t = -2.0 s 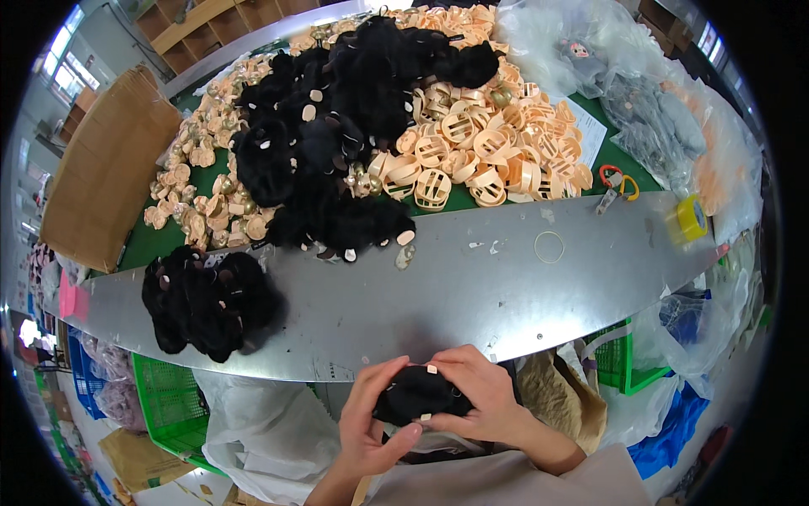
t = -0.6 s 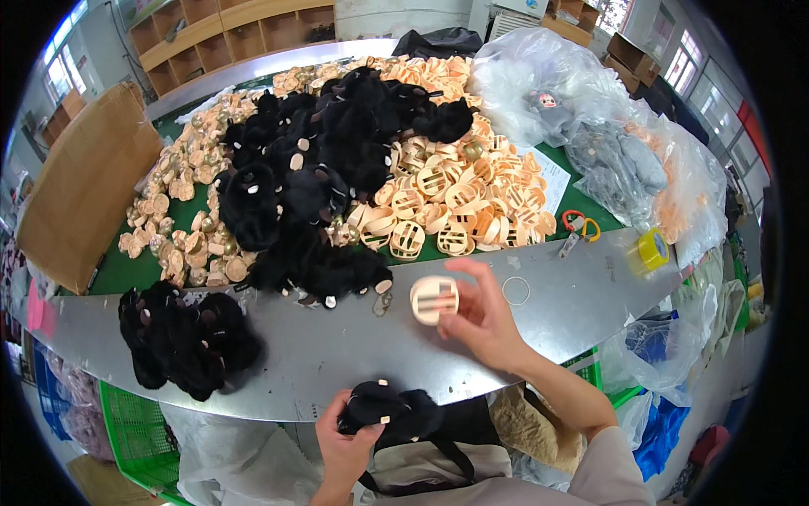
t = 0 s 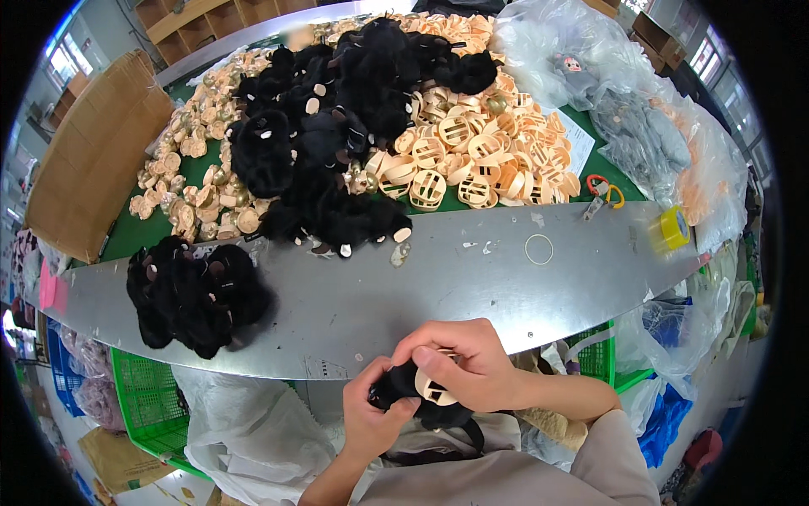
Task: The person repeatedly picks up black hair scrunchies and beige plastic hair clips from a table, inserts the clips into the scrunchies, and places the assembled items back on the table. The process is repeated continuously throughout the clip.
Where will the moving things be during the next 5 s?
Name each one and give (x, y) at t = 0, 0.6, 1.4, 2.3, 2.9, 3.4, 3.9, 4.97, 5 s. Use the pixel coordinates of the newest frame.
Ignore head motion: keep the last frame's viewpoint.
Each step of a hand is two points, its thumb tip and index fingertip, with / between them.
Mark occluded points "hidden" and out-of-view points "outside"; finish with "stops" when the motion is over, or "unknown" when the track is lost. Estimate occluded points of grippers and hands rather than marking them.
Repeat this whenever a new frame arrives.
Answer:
black plush toy cover: (407, 392) (405, 390) (404, 405) (399, 389) (408, 369) (419, 345) (419, 340) (185, 267) (185, 267)
beige slotted plastic insert: (437, 378) (431, 383) (426, 393) (413, 380) (435, 367) (438, 349) hidden hidden hidden
left hand: (414, 396)/(403, 379) (409, 397)/(400, 384) (424, 421)/(427, 392) (404, 384)/(380, 368) (407, 389)/(390, 388) (425, 356)/(409, 358) (426, 355)/(414, 357) (229, 293)/(210, 265) (245, 290)/(230, 263)
right hand: (424, 350)/(402, 358) (420, 402)/(421, 338) (438, 424)/(398, 387) (404, 344)/(415, 368) (422, 381)/(458, 379) (449, 325)/(429, 325) (432, 305)/(427, 304) (379, 200)/(401, 203) (383, 201)/(406, 202)

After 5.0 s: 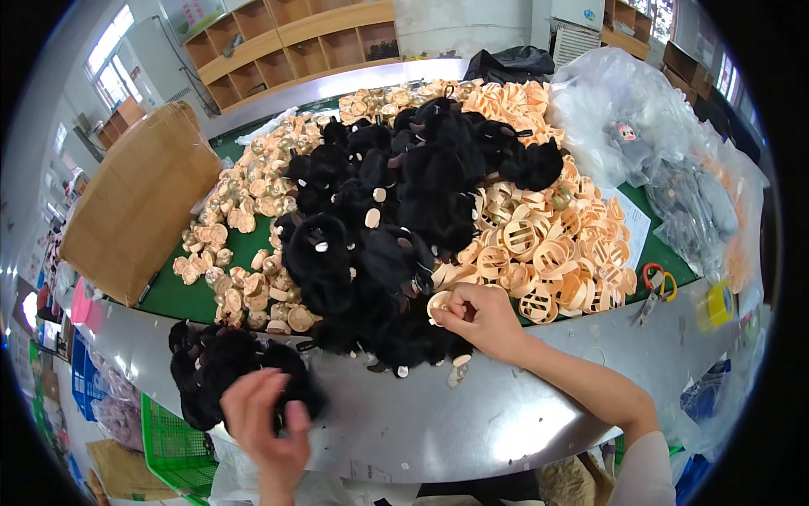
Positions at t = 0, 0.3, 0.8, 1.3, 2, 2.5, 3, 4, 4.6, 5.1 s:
black plush toy cover: (418, 340) (406, 335) (441, 432) (461, 479) (442, 496) (460, 487) (433, 491) outside (434, 502) (431, 480)
gold and beige doll face piece: (441, 306) (482, 350) hidden hidden hidden hidden (529, 493) outside outside (453, 481)
left hand: (295, 406)/(281, 381) (396, 361)/(401, 342) (438, 435)/(423, 430) (465, 495)/(459, 465) (435, 489)/(419, 461) outside/(449, 480) (428, 481)/(415, 466) (445, 505)/(448, 503) (442, 497)/(435, 504) (428, 475)/(431, 470)
right hand: (441, 314)/(464, 315) (484, 347)/(482, 331) (486, 471)/(487, 445) (477, 482)/(479, 470) outside/(469, 500) outside (523, 495)/(512, 474) outside/(479, 497) (454, 503)/(466, 491) (435, 487)/(450, 462)

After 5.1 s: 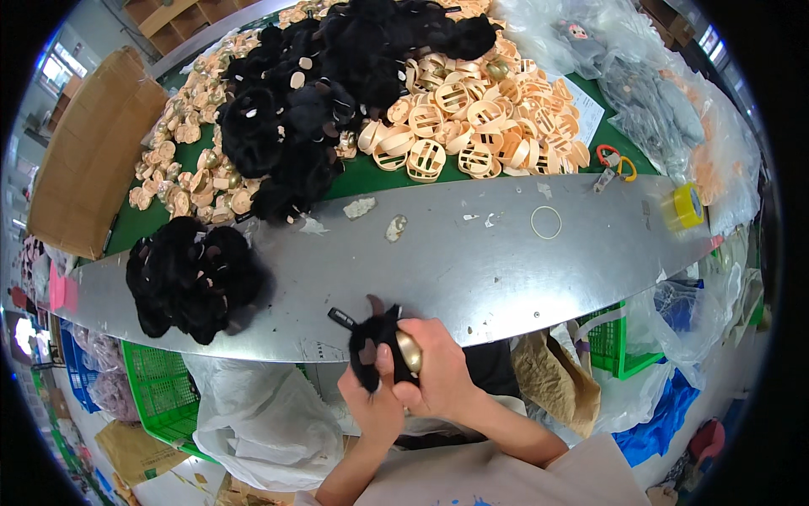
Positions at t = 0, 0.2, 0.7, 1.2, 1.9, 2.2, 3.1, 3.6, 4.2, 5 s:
black plush toy cover: (382, 350) (396, 348) (423, 387) (423, 395) (396, 384) (397, 380) (413, 376) (435, 396) (457, 428) (489, 406)
gold and beige doll face piece: (408, 354) (420, 358) (454, 360) (442, 368) (432, 394) (437, 386) (446, 380) (463, 405) (476, 411) (493, 419)
left hand: (380, 348)/(386, 346) (384, 360)/(382, 346) (412, 393)/(415, 391) (409, 408)/(414, 388) (408, 395)/(398, 363) (409, 390)/(404, 374) (425, 389)/(404, 369) (435, 408)/(423, 389) (449, 439)/(444, 404) (474, 415)/(472, 392)
right hand: (390, 364)/(400, 327) (398, 375)/(403, 331) (433, 377)/(434, 344) (421, 384)/(423, 350) (426, 411)/(425, 365) (427, 398)/(433, 355) (435, 393)/(434, 346) (474, 423)/(428, 370) (446, 458)/(478, 428) (511, 430)/(495, 414)

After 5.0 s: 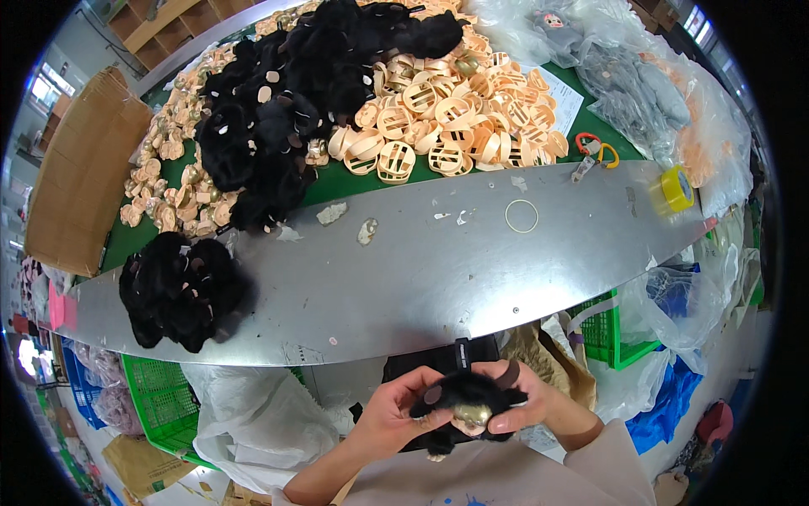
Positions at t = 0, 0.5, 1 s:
black plush toy cover: (465, 404) (460, 408) (444, 434)
left hand: (451, 413)/(450, 390) (457, 423)/(444, 400) (437, 424)/(418, 409)
right hand: (487, 428)/(471, 412) (453, 438)/(475, 412) (451, 458)/(462, 427)

